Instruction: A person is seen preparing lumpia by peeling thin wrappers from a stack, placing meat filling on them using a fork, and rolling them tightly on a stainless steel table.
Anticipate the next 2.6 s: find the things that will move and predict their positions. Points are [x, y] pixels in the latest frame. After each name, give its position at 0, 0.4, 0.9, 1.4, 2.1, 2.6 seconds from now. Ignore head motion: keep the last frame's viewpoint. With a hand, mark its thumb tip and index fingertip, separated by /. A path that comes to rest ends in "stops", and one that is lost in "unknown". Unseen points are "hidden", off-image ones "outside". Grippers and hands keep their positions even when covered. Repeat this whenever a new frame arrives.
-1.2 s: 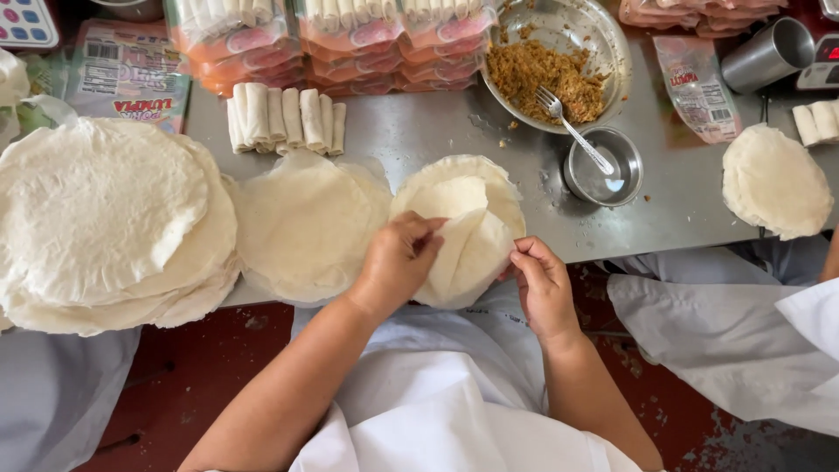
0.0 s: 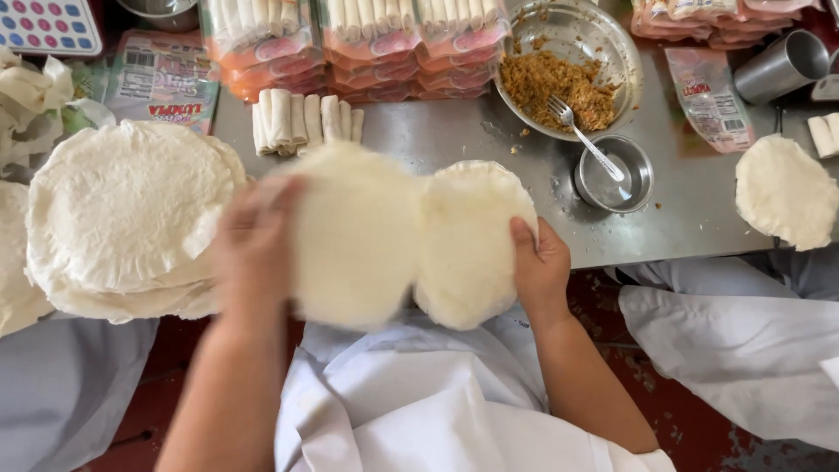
thin round lumpia wrapper: [351, 236] [51, 192] [130, 206] stops
thin round lumpia wrapper: [472, 243] [454, 225] [457, 227] [460, 225] [462, 225] [473, 245]
left hand: [291, 200]/[296, 192] [75, 164]/[68, 151] [424, 243]/[401, 191] [474, 253]/[479, 242] [462, 264]/[462, 236] [455, 241]/[456, 246]
right hand: [519, 219]/[506, 240] [509, 214]/[500, 231] [533, 217]/[499, 203] [491, 249]/[503, 225] [491, 260]/[474, 251] [501, 249]/[505, 225]

